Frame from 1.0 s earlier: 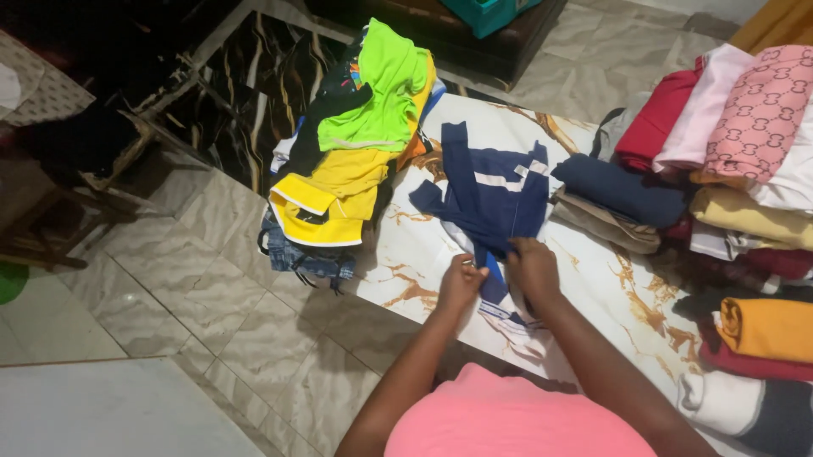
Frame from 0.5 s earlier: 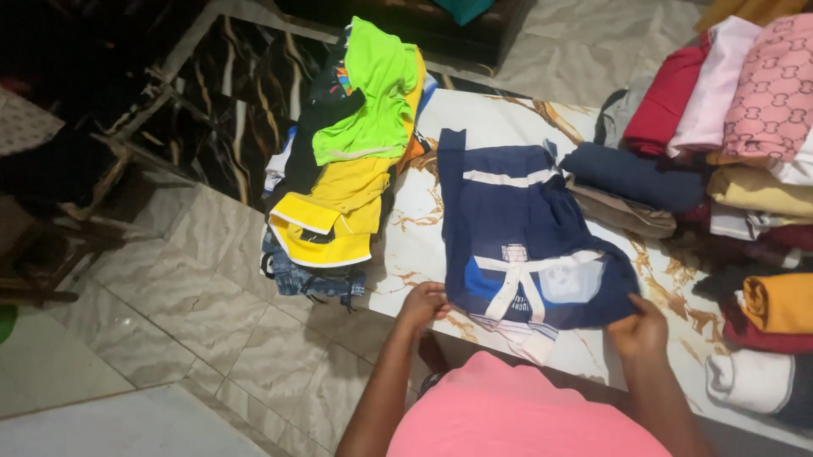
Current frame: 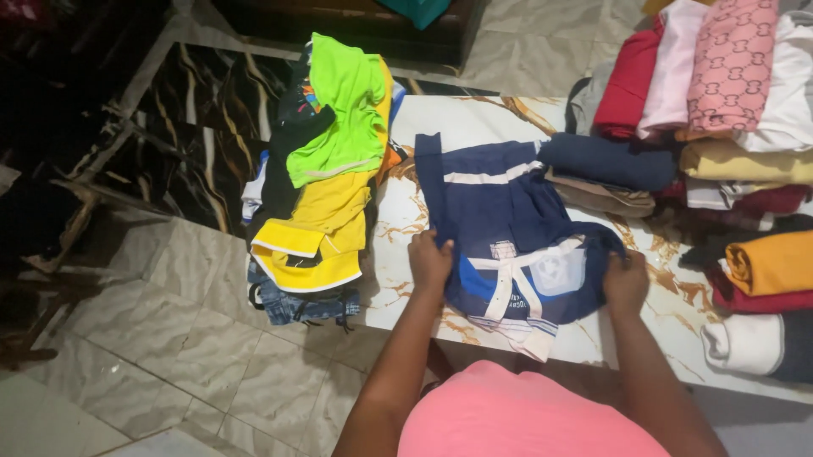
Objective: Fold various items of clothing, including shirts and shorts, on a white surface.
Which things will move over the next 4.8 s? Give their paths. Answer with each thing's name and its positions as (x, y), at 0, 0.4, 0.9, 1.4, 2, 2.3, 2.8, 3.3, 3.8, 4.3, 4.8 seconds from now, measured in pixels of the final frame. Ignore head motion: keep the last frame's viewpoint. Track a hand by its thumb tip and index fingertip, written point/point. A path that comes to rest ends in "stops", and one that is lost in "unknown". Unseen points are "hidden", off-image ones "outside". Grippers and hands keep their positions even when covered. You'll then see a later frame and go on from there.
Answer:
navy blue polo shirt with white trim: (507, 234) (505, 236) (504, 237) (506, 236) (487, 230) (493, 229) (463, 238) (483, 235) (501, 235) (491, 234) (477, 246)
left hand: (452, 244)/(431, 232) (409, 268)/(406, 263) (426, 251)/(410, 235) (402, 251)/(413, 248) (412, 249)/(412, 240) (447, 266)/(436, 237) (434, 299)/(421, 270) (442, 296)/(437, 288) (459, 296)/(448, 290) (460, 312)/(435, 297) (402, 327)/(401, 321)
right hand: (612, 255)/(624, 255) (625, 278)/(639, 264) (585, 240)/(600, 234) (619, 195)/(626, 194) (488, 239)/(487, 238) (443, 228)/(444, 239) (451, 208)/(452, 187) (490, 161)/(494, 141) (559, 246)/(571, 227) (545, 279)/(565, 254) (545, 274)/(551, 261)

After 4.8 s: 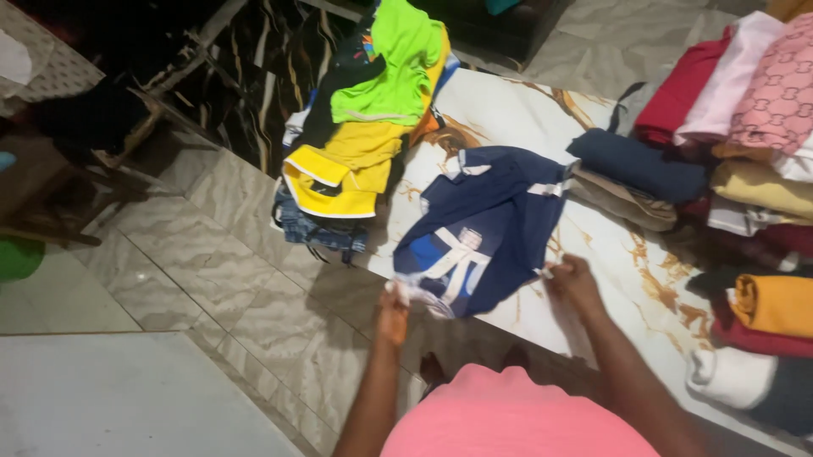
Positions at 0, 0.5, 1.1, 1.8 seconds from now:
navy blue polo shirt with white trim: (489, 226) (472, 225) (451, 246) (514, 265)
left hand: (398, 286)/(399, 281) (404, 296)/(401, 289) (371, 299)/(362, 284) (405, 249)/(401, 234)
right hand: (550, 267)/(560, 258) (530, 248)/(540, 235) (530, 229)/(558, 220) (621, 332)/(647, 338)

